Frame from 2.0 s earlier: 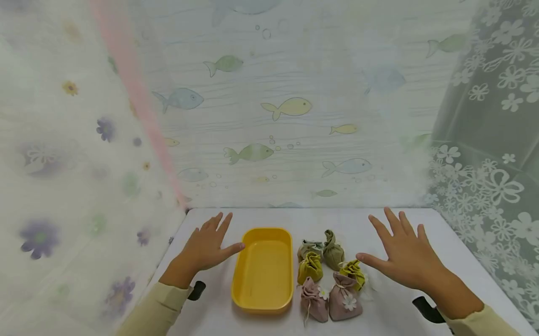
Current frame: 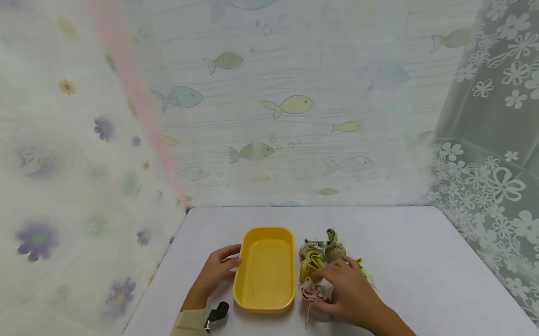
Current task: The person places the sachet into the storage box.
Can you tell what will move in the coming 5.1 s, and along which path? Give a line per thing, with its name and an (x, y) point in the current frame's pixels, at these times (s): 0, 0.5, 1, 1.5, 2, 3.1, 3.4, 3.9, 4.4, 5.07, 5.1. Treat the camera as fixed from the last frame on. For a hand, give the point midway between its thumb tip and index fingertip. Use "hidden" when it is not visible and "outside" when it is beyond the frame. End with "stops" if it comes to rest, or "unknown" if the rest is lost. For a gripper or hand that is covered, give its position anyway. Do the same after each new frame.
pink sachet with white flower: (315, 299) (317, 300) (316, 303) (314, 301) (310, 289) (281, 262) (274, 255) (265, 246) (259, 245) (255, 249) (255, 249)
right hand: (308, 290) (307, 289) (309, 292) (314, 287) (311, 276) (278, 246) (270, 239) (261, 232) (257, 231) (253, 236) (253, 237)

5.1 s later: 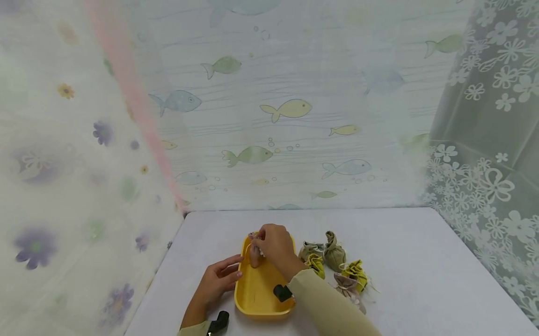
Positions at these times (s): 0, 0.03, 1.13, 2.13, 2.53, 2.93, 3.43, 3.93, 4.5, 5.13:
pink sachet with white flower: (349, 288) (349, 288) (349, 288) (349, 288) (349, 288) (349, 288) (336, 300) (335, 299) (337, 300) (329, 291)
right hand: (252, 240) (253, 240) (264, 239) (308, 254) (323, 263) (337, 275) (343, 278) (340, 279) (338, 278) (332, 277)

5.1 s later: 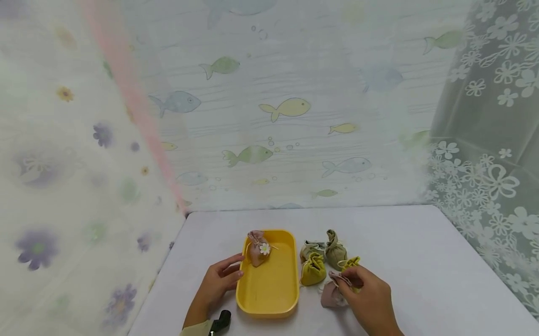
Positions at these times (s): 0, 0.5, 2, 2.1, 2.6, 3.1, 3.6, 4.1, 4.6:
pink sachet with white flower: (334, 292) (330, 292) (308, 268) (307, 267) (296, 258) (290, 254) (288, 253) (286, 248) (283, 248)
right hand: (335, 277) (330, 273) (307, 251) (305, 249) (296, 241) (289, 235) (284, 234) (282, 230) (279, 230)

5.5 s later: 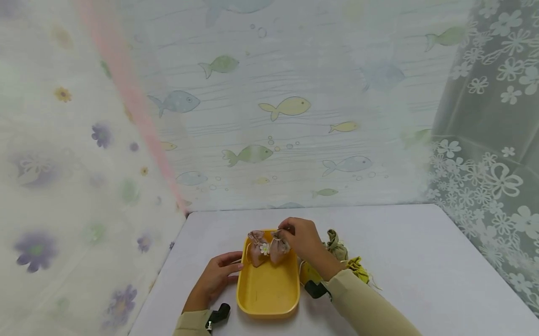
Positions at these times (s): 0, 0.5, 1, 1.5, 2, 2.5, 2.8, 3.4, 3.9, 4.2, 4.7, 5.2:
right hand: (276, 231) (275, 234) (277, 235) (285, 234) (296, 235) (307, 239) (308, 247) (306, 256) stops

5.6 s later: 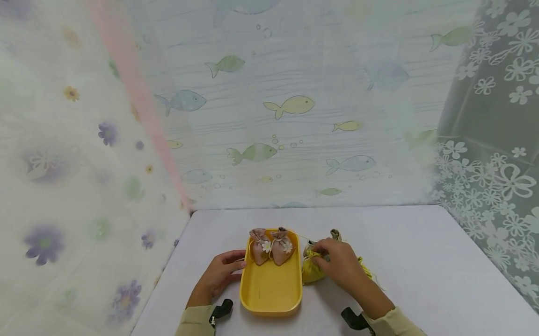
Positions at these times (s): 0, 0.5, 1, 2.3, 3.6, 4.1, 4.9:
yellow drawstring sachet: (312, 267) (312, 265) (310, 262) (290, 257) (268, 259) (265, 267) (263, 268)
right hand: (309, 255) (308, 251) (305, 248) (285, 242) (263, 251) (258, 251) (258, 254)

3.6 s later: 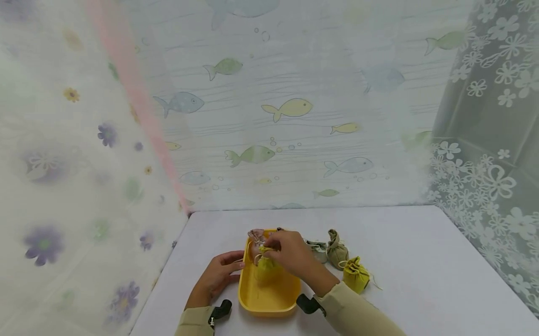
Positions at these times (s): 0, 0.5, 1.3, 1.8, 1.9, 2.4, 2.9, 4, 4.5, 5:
right hand: (261, 251) (257, 251) (256, 254) (262, 253) (264, 254) (273, 257) (298, 258) (340, 251) (344, 261) (346, 267)

